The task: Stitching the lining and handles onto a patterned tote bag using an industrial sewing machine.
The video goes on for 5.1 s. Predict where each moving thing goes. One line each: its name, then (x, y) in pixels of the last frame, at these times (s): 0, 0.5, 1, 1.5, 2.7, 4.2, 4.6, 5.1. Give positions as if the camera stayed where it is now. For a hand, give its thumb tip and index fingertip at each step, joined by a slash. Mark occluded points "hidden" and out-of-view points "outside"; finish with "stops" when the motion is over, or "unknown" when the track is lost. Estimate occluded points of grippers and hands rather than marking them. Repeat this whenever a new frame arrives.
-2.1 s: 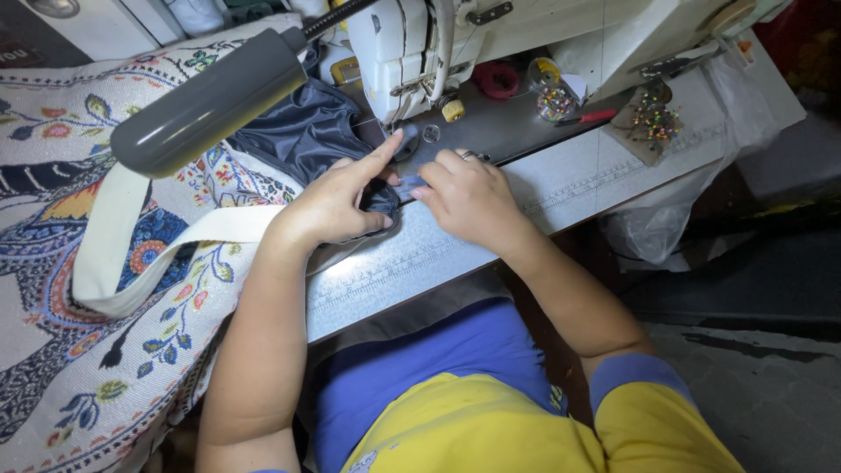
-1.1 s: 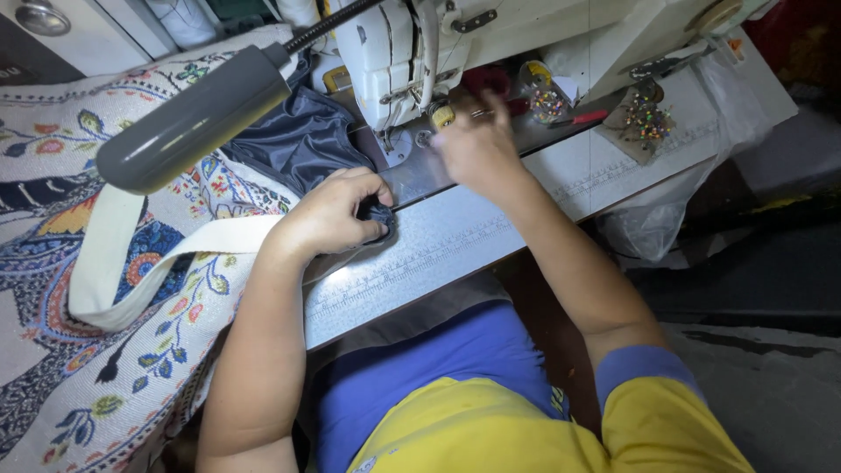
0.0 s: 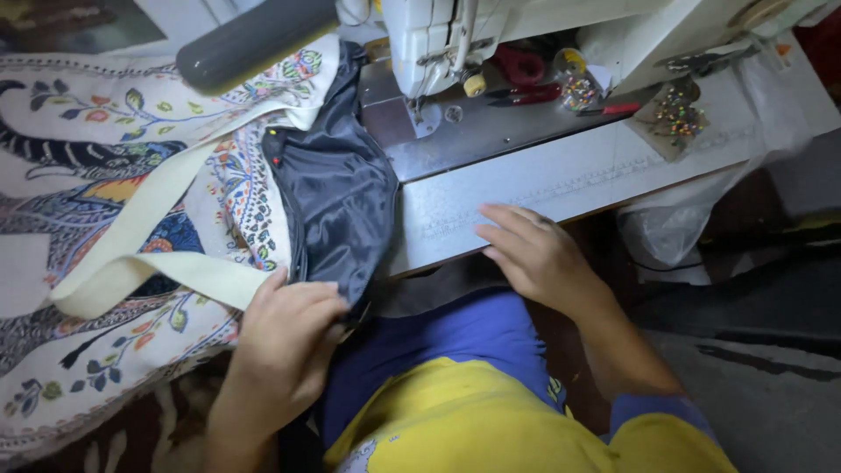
patterned tote bag with dark lining: (164, 230) (111, 254) (134, 285) (149, 285) (138, 297) (138, 297) (138, 297) (178, 288)
left hand: (338, 330)/(346, 309) outside (101, 258)/(57, 248) (125, 198)/(112, 184) (156, 260)/(155, 244) (52, 359)/(119, 364) (142, 370)/(169, 400) (422, 264)/(399, 209)
right hand: (489, 248)/(479, 230) (350, 196)/(346, 189) (413, 193)/(421, 201) (432, 209)/(423, 185) (545, 195)/(543, 163) (245, 287)/(257, 257) (223, 252)/(234, 235) (469, 198)/(452, 192)

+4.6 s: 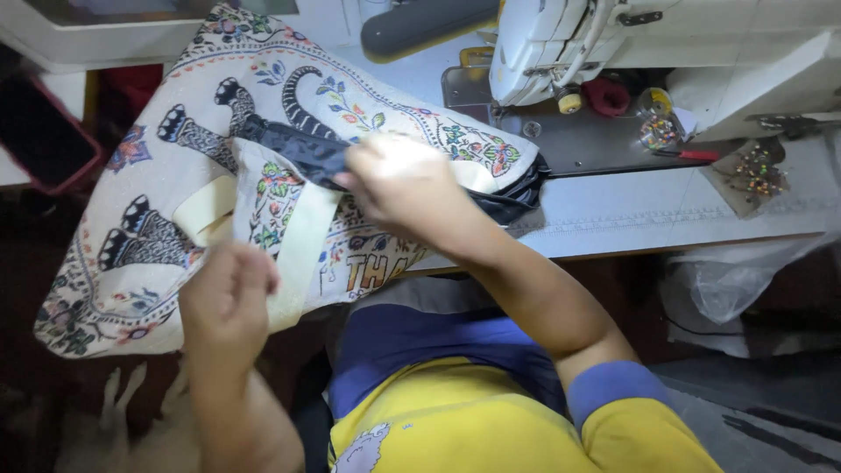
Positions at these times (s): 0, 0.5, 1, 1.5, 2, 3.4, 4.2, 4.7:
patterned tote bag with dark lining: (269, 184) (297, 198) (271, 192) (275, 185) (297, 182) (312, 182) stops
red thread snips: hidden hidden (509, 173) (523, 154) (560, 197) (544, 211) (529, 201) (502, 196)
left hand: (263, 250)/(271, 285) (491, 235)/(489, 177) (372, 155)/(373, 160) (356, 152)/(358, 158) (407, 200)/(398, 216) (498, 215)/(497, 217) (477, 211)/(475, 221) (474, 215)/(470, 224)
right hand: (343, 176)/(352, 166) (543, 188)/(529, 181) (500, 171)/(491, 161) (505, 154)/(497, 138) (529, 202)/(526, 173) (525, 204)/(528, 214) (519, 205)/(522, 185) (497, 198)/(496, 182)

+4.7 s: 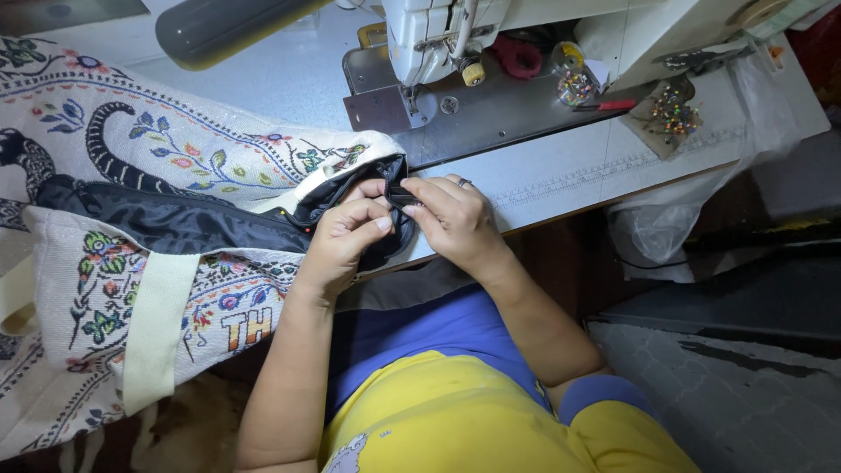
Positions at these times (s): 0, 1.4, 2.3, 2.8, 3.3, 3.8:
red thread snips: (407, 201) (399, 197) (417, 194) (468, 172) hidden hidden
left hand: (387, 223)/(386, 233) (388, 221)/(389, 228) (407, 222)/(405, 226) (407, 219)/(403, 222) (437, 282)/(434, 283) (418, 271)/(415, 271)
right hand: (406, 201)/(401, 184) (403, 201)/(396, 181) (435, 198)/(417, 182) (464, 180)/(461, 154) (445, 228)/(421, 211) (475, 237)/(471, 245)

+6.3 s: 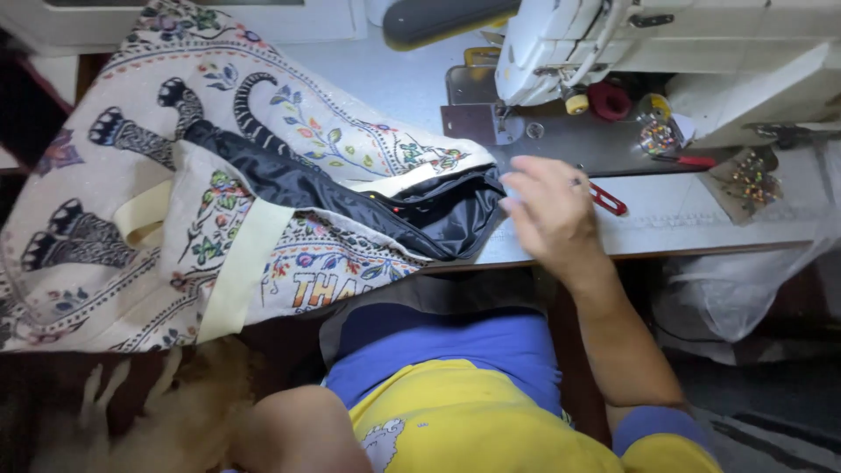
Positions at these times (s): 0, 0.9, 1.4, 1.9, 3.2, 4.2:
patterned tote bag with dark lining: (236, 197) (237, 211) (135, 324) (234, 299) (287, 261) (302, 258)
right hand: (504, 199)/(502, 177) (426, 174)/(429, 163) (307, 421)/(295, 415) (434, 370)/(429, 355) (422, 241)/(414, 215) (539, 133)/(544, 131)

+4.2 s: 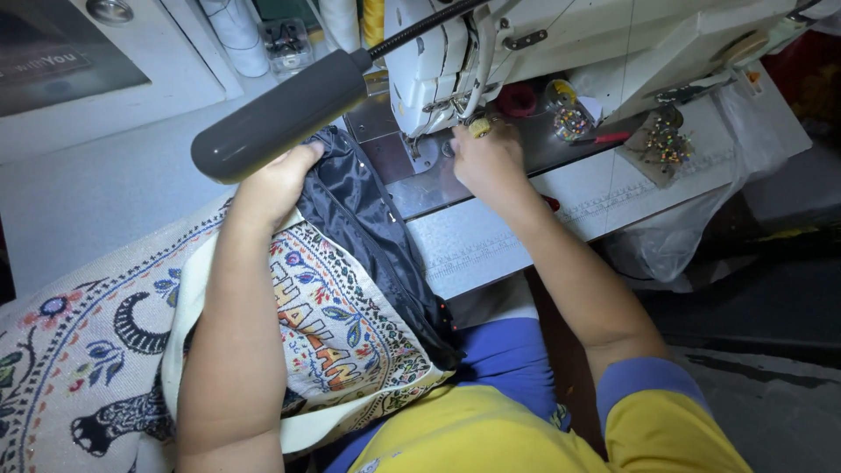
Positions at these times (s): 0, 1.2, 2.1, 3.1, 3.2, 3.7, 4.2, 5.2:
patterned tote bag with dark lining: (250, 328) (244, 335) (238, 344) (251, 342) (252, 341) (257, 337) (265, 336) (267, 327)
red thread snips: (551, 202) (396, 182) (458, 167) (523, 188) stops
left hand: (323, 154)/(308, 124) (339, 169)/(343, 148) (331, 163)/(337, 139) (301, 150)/(311, 136) (296, 146)/(306, 133) (309, 157)/(307, 145) (324, 163)/(336, 141) (326, 180)/(330, 163)
right hand: (456, 143)/(460, 139) (379, 184)/(377, 169) (452, 175)/(449, 166) (361, 174)/(366, 172) (360, 175)/(366, 173) (360, 200)/(362, 186) (385, 224)/(387, 228) (386, 222)/(384, 218)

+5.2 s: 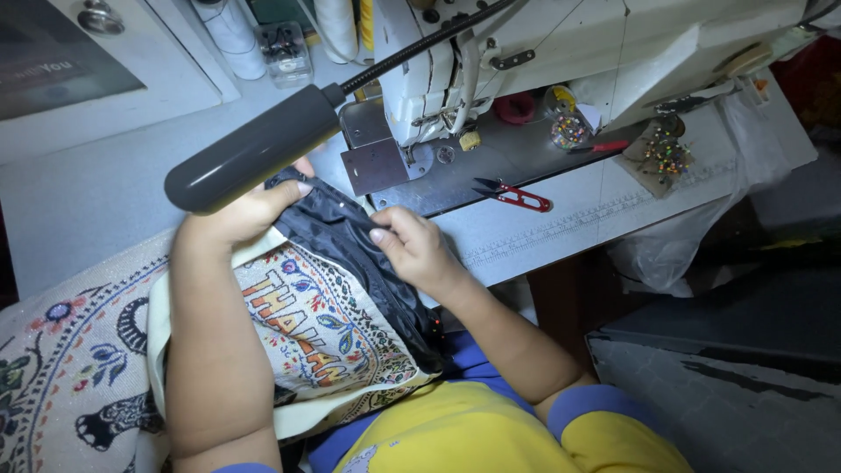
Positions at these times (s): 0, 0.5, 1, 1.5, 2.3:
patterned tote bag with dark lining: (256, 335) (270, 310) (284, 300) stops
left hand: (315, 191)/(320, 174) (369, 152)/(368, 143) (383, 153)/(376, 140) (384, 139)/(390, 127) (388, 143)/(367, 112)
right hand: (375, 233)/(373, 227) (406, 231)/(396, 200) (416, 226)/(407, 203) (419, 222)/(414, 188) (425, 220)/(423, 185)

